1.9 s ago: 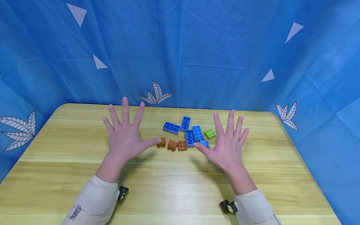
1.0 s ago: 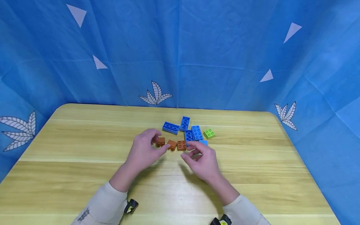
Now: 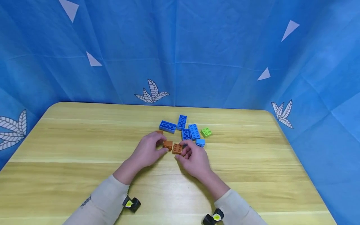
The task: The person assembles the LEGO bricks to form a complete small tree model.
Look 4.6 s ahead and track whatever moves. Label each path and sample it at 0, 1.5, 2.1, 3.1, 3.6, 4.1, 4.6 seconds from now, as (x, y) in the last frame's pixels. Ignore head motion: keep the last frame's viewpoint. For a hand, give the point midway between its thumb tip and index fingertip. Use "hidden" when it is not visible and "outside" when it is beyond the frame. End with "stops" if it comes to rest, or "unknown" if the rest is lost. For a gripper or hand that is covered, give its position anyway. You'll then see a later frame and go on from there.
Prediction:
orange square brick: (177, 149) (176, 154) (176, 155) (176, 153) (177, 155) (175, 156) (175, 157)
orange square brick: (168, 146) (174, 150) stops
left hand: (169, 145) (175, 147) (177, 146) (178, 149) (178, 149) (162, 132) (162, 132)

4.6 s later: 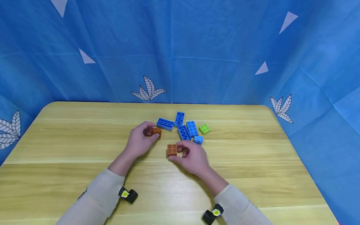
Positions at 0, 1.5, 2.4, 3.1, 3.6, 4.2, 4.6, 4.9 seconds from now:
orange square brick: (156, 132) (171, 147) stops
long blue brick: (165, 124) (165, 124) (165, 124) (165, 124) (165, 124) (163, 127) (157, 131) (159, 135)
left hand: (159, 130) (173, 145) (176, 146) (168, 131) (165, 123) (163, 127) (161, 131) (164, 135)

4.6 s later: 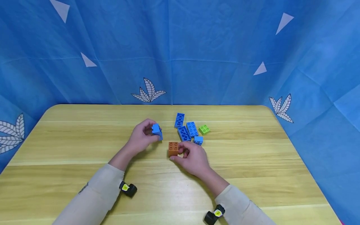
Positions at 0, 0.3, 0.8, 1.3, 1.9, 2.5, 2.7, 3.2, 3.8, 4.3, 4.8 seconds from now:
long blue brick: (157, 131) (159, 135) (161, 141) (163, 144) (163, 144) (163, 143) (163, 144) (161, 141) stops
long blue brick: (184, 134) (184, 134) (184, 134) (184, 134) (184, 134) (184, 134) (184, 134) (184, 134) (184, 133) (188, 135) (191, 137)
small blue square brick: (198, 140) (198, 140) (198, 140) (198, 140) (198, 140) (198, 140) (198, 140) (198, 140) (205, 133) stops
left hand: (161, 132) (164, 135) (167, 141) (170, 144) (170, 144) (170, 145) (170, 145) (169, 142) stops
right hand: (175, 153) (175, 153) (175, 153) (175, 153) (175, 153) (175, 152) (174, 152) (186, 146) (185, 138) (190, 136) (191, 138)

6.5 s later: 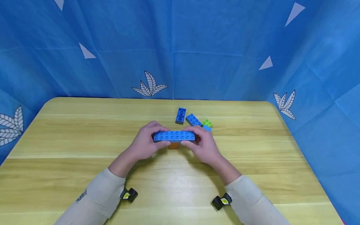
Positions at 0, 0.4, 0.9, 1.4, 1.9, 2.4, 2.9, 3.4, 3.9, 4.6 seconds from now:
long blue brick: (181, 116) (181, 116) (181, 116) (181, 116) (181, 115) (180, 112) (172, 114) (158, 111) (159, 111) (168, 129)
left hand: (172, 136) (173, 136) (161, 119) (173, 119) (180, 118) (180, 116) (170, 113) (162, 106) (160, 111) (171, 128)

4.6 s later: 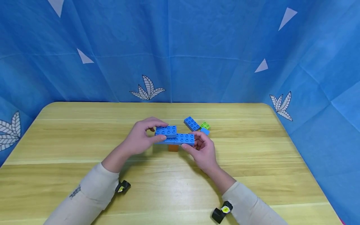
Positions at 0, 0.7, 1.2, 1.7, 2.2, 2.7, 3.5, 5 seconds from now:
small blue square brick: (205, 132) (205, 132) (205, 132) (205, 132) (205, 132) (204, 133) (199, 136) (186, 135)
right hand: (188, 140) (188, 139) (187, 139) (192, 144) (207, 134) (207, 133) (202, 133) (185, 134)

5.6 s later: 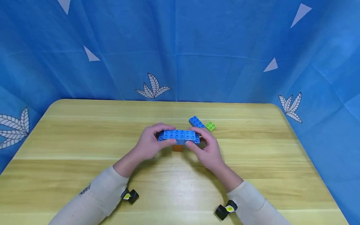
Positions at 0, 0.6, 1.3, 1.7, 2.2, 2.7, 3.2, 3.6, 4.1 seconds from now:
long blue brick: (197, 122) (197, 122) (197, 123) (197, 123) (196, 120) (188, 126) (185, 129) stops
left hand: (177, 134) (177, 135) (171, 138) (172, 138) (174, 136) (175, 135) (179, 131) (180, 127) (181, 128)
right hand: (189, 135) (204, 134) (201, 127) (201, 126) (202, 123) (195, 126) (193, 128) stops

